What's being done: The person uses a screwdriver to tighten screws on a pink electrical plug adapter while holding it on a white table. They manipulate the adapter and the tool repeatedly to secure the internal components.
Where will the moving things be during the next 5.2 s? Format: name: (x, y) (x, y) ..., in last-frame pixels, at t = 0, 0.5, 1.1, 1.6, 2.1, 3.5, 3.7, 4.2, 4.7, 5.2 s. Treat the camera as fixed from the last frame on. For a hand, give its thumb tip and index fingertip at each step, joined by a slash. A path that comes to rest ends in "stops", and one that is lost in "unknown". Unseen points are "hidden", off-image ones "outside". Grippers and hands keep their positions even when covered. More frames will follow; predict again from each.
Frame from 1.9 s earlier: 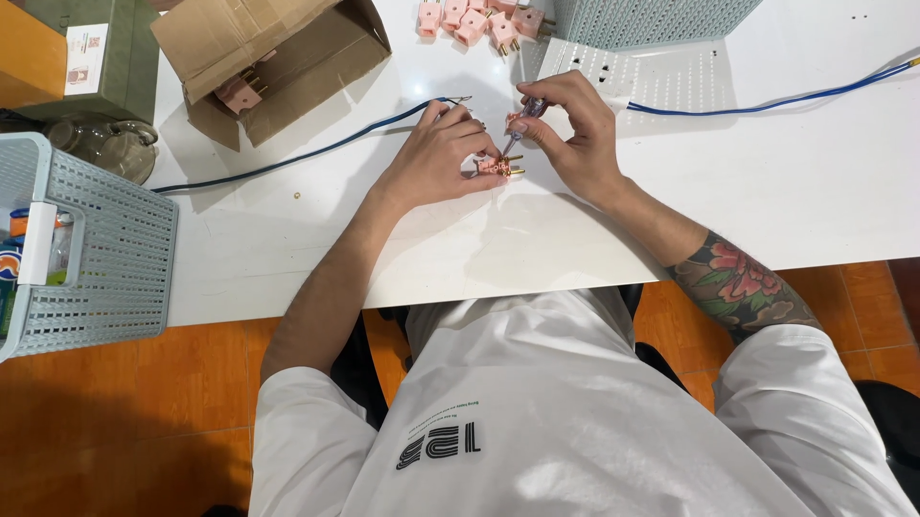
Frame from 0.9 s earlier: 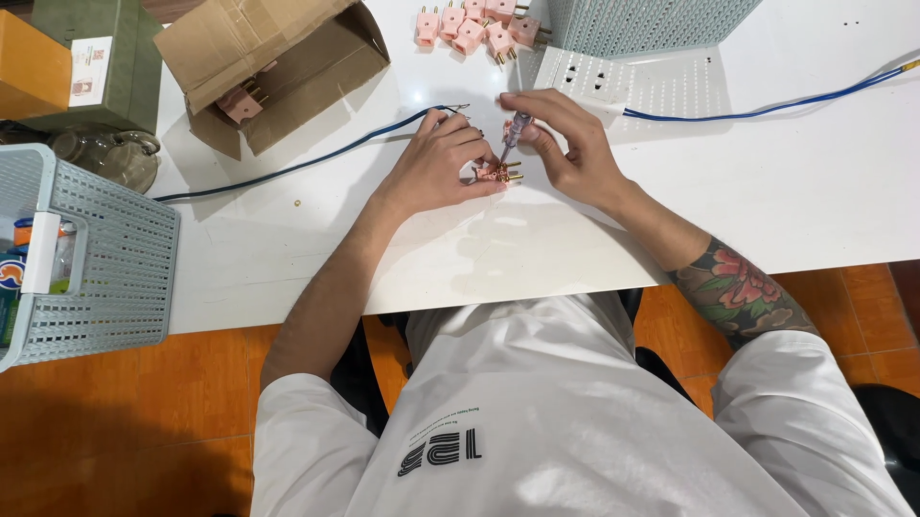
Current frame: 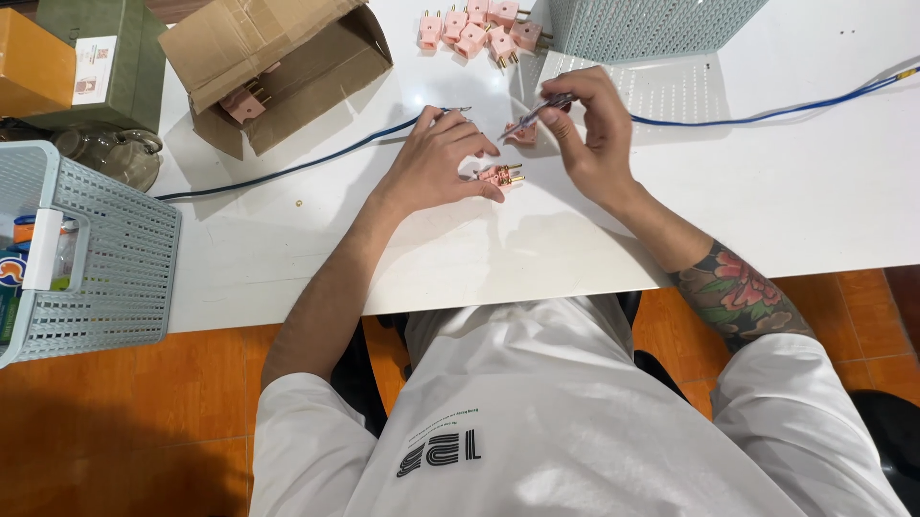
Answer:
clear-handled tester screwdriver: (535, 115) (516, 113) (511, 125) (506, 125) (505, 125) (508, 125) (507, 123) (502, 123) (497, 119) (497, 118)
dark blue cable: (308, 164) (305, 164) (298, 172) (287, 183) (285, 186) (304, 174) (305, 178) (305, 179) (302, 178) (310, 175)
brass plug pin: (513, 167) (513, 167) (513, 167) (513, 167) (513, 167) (501, 144) (497, 145) (495, 146) (499, 136) (507, 130)
left hand: (505, 202)/(491, 158) (439, 105)/(438, 99) (445, 96)/(439, 114) (462, 109)/(459, 124) (457, 117)/(461, 122) (483, 145)/(473, 144) (481, 145)/(477, 149) (480, 146)/(476, 148) (479, 143)/(473, 147) (479, 135)/(473, 152)
right hand: (546, 108)/(547, 88) (529, 123)/(530, 125) (513, 137)/(518, 120) (518, 144)/(514, 121) (512, 143)/(512, 123) (509, 149)/(516, 139) (505, 151)/(511, 141) (501, 154)/(499, 146) (501, 142)/(500, 132) (511, 135)/(510, 128)

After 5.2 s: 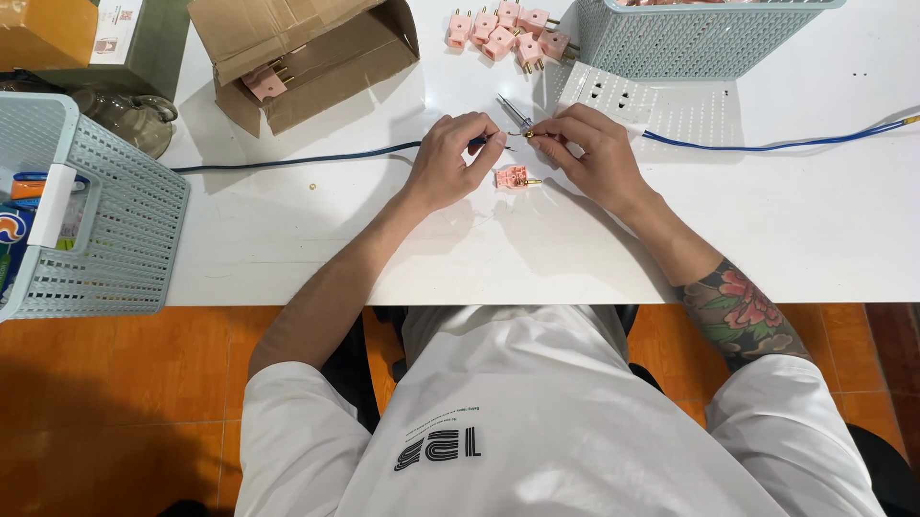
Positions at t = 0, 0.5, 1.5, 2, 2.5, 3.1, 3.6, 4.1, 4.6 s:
brass plug pin: (530, 134) (526, 140) (522, 151) (524, 175) stops
left hand: (503, 135)/(494, 152) (504, 142)/(499, 150) (509, 150)/(500, 166) (507, 201)/(500, 165) (504, 182)/(509, 160) (504, 185)/(511, 165) (504, 183)/(509, 175) (506, 184)/(513, 169) (503, 185)/(516, 166)
right hand: (534, 139)/(533, 132) (528, 143)/(529, 136) (523, 152)/(523, 146) (522, 173)/(527, 165) (524, 167)/(525, 160) (527, 167)/(529, 161) stops

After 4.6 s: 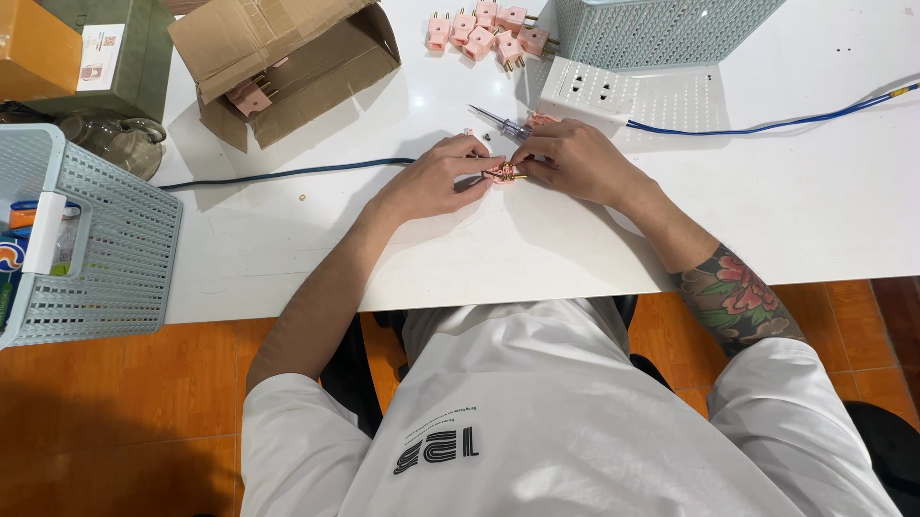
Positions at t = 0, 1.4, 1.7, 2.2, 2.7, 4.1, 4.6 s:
clear-handled tester screwdriver: (506, 126) (506, 126) (506, 126) (506, 126) (506, 126) (514, 132) (553, 100)
right hand: (515, 168)/(520, 160) (513, 168)/(515, 161) (514, 169)/(516, 161) (512, 168)/(517, 161) (512, 169)/(517, 164) (537, 150)/(542, 131) (555, 94)/(559, 85)

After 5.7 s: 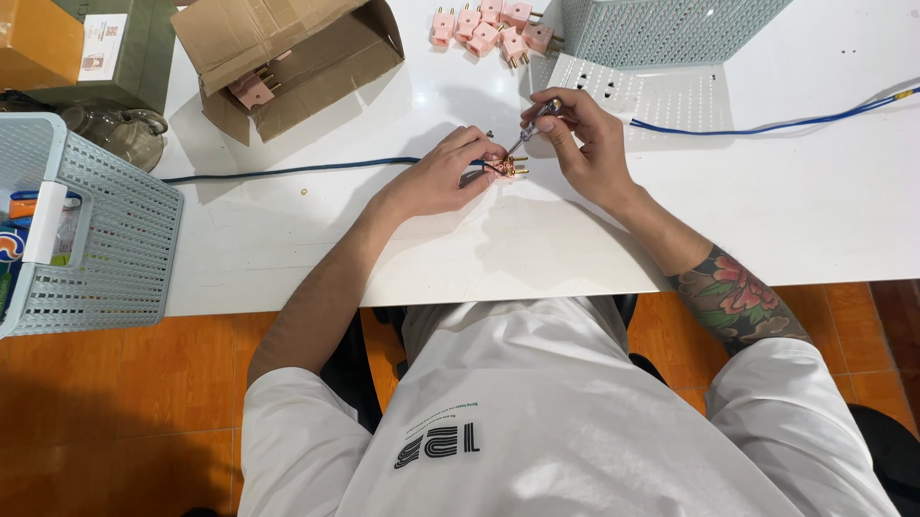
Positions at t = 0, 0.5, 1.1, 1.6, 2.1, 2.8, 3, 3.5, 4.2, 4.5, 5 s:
right hand: (542, 118)/(538, 100) (528, 116)/(512, 88) (525, 122)/(511, 92) (514, 124)/(511, 97) (526, 117)/(512, 91) (529, 125)/(519, 98) (537, 123)/(518, 92) (529, 126)/(525, 97) (527, 131)/(524, 102) (527, 129)/(526, 99) (529, 125)/(519, 93)

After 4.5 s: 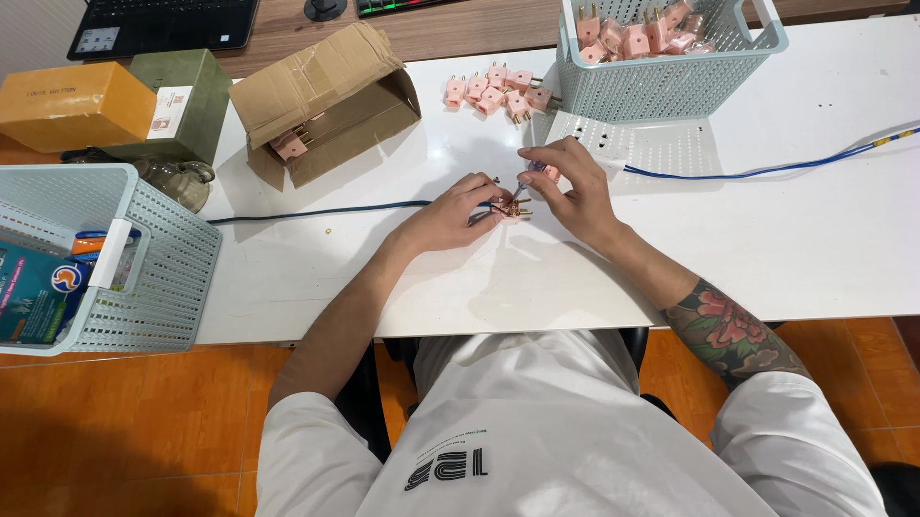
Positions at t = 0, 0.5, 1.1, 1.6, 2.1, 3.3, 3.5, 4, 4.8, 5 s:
clear-handled tester screwdriver: (528, 177) (525, 175) (524, 174) (526, 174) (526, 173) (533, 172) (532, 173) (532, 173) (526, 174) (543, 158)
right hand: (527, 173)/(525, 148) (528, 170)/(518, 143) (530, 168)/(518, 140) (530, 168)/(520, 137) (523, 169)/(523, 143) (538, 164)/(536, 141) (537, 166)/(534, 142) (540, 166)/(531, 143) (523, 171)/(522, 153) (541, 157)/(546, 142)

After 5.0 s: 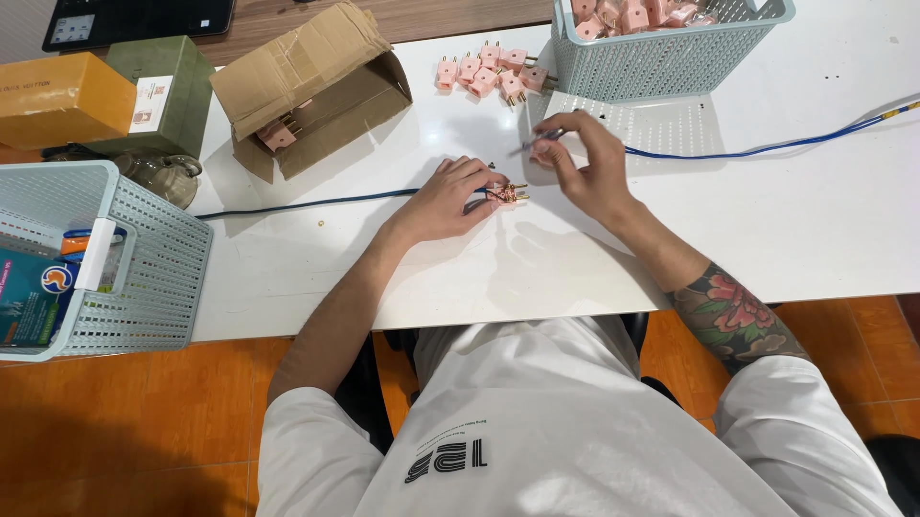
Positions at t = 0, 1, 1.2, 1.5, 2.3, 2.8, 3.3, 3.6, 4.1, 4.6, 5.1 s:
clear-handled tester screwdriver: (539, 141) (512, 161) stops
right hand: (537, 140)/(541, 124) (524, 177)/(522, 160) (523, 173)/(523, 156) (523, 182)/(526, 174) (523, 201)/(529, 191) (518, 202)/(527, 192) (517, 199)/(527, 190) (517, 196)/(527, 189) (515, 196)/(523, 188) (510, 193)/(512, 185) (514, 193)/(513, 185)

